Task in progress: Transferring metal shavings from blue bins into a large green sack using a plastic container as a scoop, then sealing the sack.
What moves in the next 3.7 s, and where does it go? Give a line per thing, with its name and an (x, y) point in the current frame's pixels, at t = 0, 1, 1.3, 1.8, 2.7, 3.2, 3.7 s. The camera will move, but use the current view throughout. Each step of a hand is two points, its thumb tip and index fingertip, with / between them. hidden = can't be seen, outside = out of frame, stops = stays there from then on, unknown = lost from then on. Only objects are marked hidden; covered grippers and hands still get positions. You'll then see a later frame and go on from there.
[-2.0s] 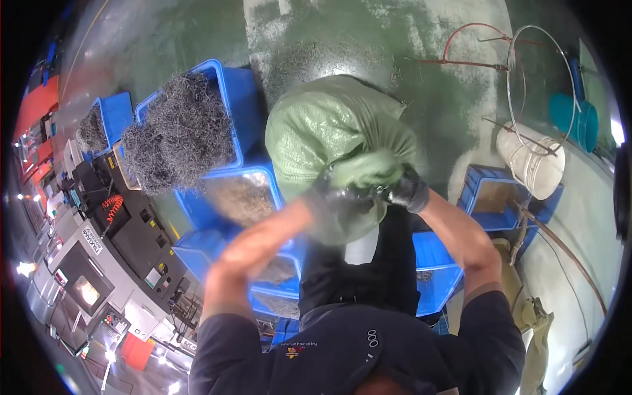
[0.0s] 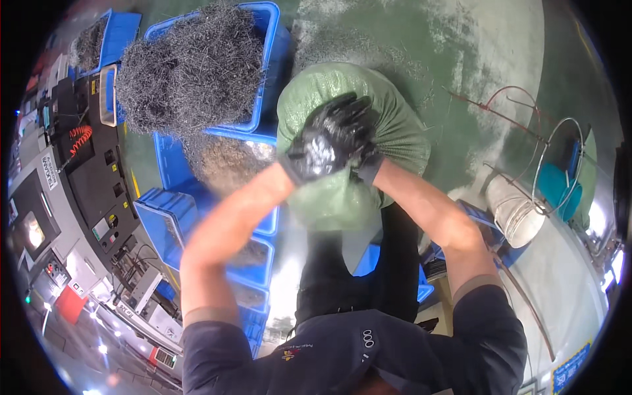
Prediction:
full green woven sack: (351, 133) (368, 144) (363, 144) (358, 143) (364, 144) (363, 143) (365, 148)
left hand: (350, 154)/(369, 137) (352, 131)/(354, 126) (321, 148)/(330, 128) (332, 148)/(336, 134) (376, 188)/(345, 144) (338, 156)/(347, 153) (352, 164)/(360, 155)
right hand: (345, 119)/(343, 105) (329, 153)/(329, 128) (339, 156)/(328, 151) (340, 139)/(328, 126) (364, 149)/(350, 147) (366, 171)/(357, 163) (361, 191)/(352, 184)

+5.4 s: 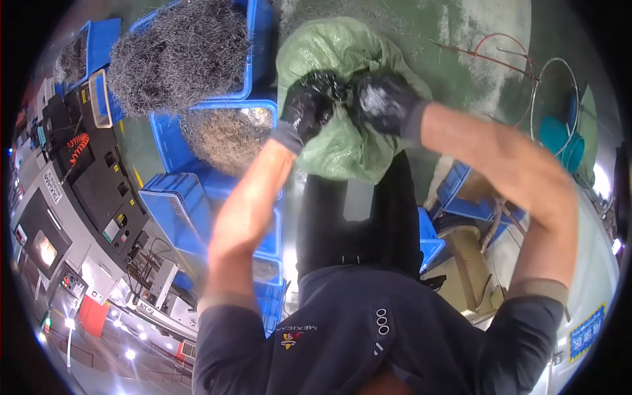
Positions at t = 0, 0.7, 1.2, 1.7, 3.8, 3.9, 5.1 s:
full green woven sack: (348, 87) (349, 86) (349, 81) (348, 85) (359, 90) (361, 92) (362, 86)
left hand: (329, 98)/(342, 85) (326, 123)/(342, 114) (328, 133)/(339, 118) (321, 125)/(331, 117) (338, 134)/(349, 128) (335, 139)/(347, 131) (326, 130)/(340, 113)
right hand: (357, 105)/(358, 99) (386, 133)/(374, 123) (398, 143)/(386, 134) (390, 138)/(379, 125) (405, 141)/(398, 129) (402, 156)/(394, 140) (415, 146)/(406, 135)

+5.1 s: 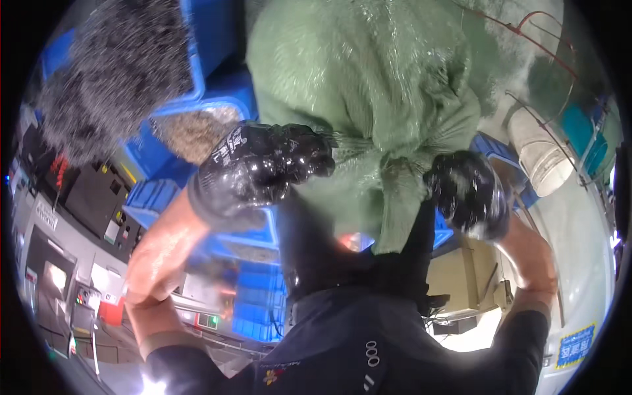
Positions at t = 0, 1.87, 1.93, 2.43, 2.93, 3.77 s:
full green woven sack: (363, 94) (365, 101) (361, 103) (363, 127) (368, 123) (347, 126)
left hand: (294, 201)/(320, 163) (315, 150)/(325, 133) (313, 150)/(323, 133) (322, 201)/(327, 144) (332, 154)/(336, 105) (302, 175)/(319, 145)
right hand: (442, 194)/(431, 178) (336, 165)/(320, 134) (330, 159)/(315, 129) (317, 147)/(307, 130) (338, 127)/(325, 114) (362, 141)/(349, 143)

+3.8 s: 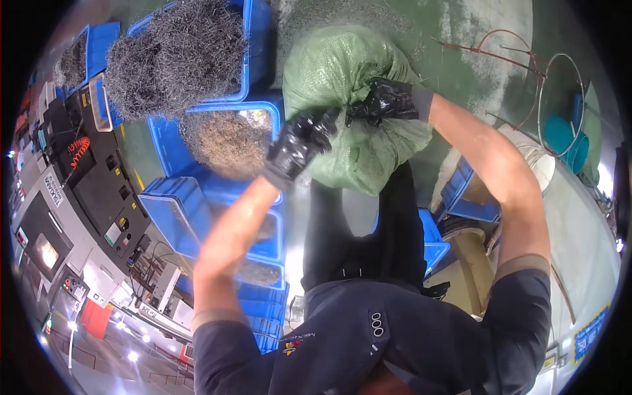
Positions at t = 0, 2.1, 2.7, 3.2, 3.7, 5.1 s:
full green woven sack: (354, 97) (336, 88) (351, 90) (355, 79) (349, 65) (351, 86)
left hand: (327, 125)/(338, 108) (356, 86)/(347, 67) (335, 101)/(346, 96) (338, 104)/(342, 93) (328, 102)/(351, 84) (326, 148)/(329, 143)
right hand: (363, 107)/(355, 110) (358, 96)/(345, 81) (367, 124)/(342, 115) (363, 118)/(352, 111) (371, 128)/(357, 116) (363, 169)/(377, 139)

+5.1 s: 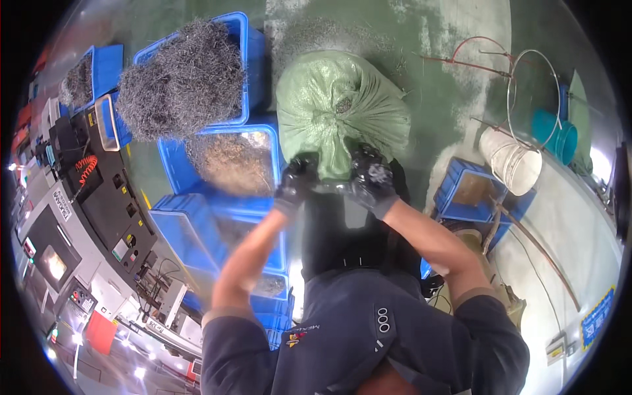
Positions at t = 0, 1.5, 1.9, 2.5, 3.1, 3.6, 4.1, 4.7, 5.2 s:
full green woven sack: (341, 109) (348, 106) (346, 103) (355, 110) stops
wire hoop sack stand: (506, 87) (506, 87) (506, 87) (506, 87) (506, 87) (506, 87) (506, 94) (550, 74) outside
left hand: (322, 161)/(325, 157) (341, 152)/(344, 142) (336, 122)/(332, 119) (278, 173)/(274, 169) (292, 205)/(291, 201) (327, 175)/(330, 173) (455, 120)/(448, 110) (516, 53)/(510, 51) outside
right hand: (354, 178)/(365, 152) (352, 164)/(345, 156) (350, 160)/(345, 146) (428, 154)/(422, 154) (490, 142)/(490, 143) (521, 154)/(515, 153) (510, 133)/(509, 132) (539, 115)/(537, 109) outside

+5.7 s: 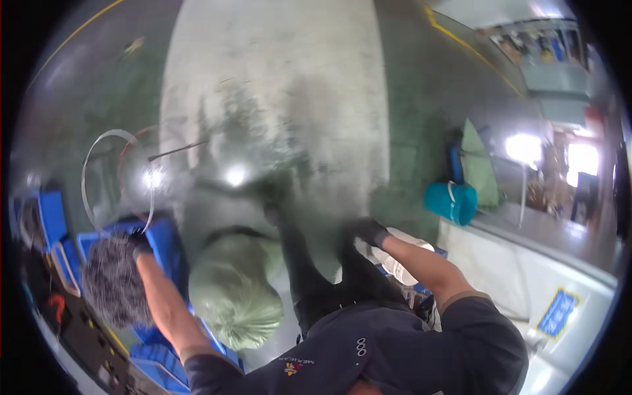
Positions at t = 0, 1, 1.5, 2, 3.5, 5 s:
wire hoop sack stand: (133, 178) (266, 155) hidden hidden hidden hidden
blue platform cart with empty sacks: (476, 168) (476, 168) (476, 168) (494, 167) (485, 153) (441, 105)
left hand: (141, 230)/(135, 222) (365, 130)/(356, 129) (434, 83)/(433, 86) (514, 124)/(512, 122) (518, 128)/(518, 128) (483, 130)/(482, 125)
right hand: (352, 230)/(352, 229) (463, 236)/(460, 238) (529, 207)/(535, 212) (534, 202)/(531, 203) (526, 165)/(522, 164) (496, 174)/(496, 165)

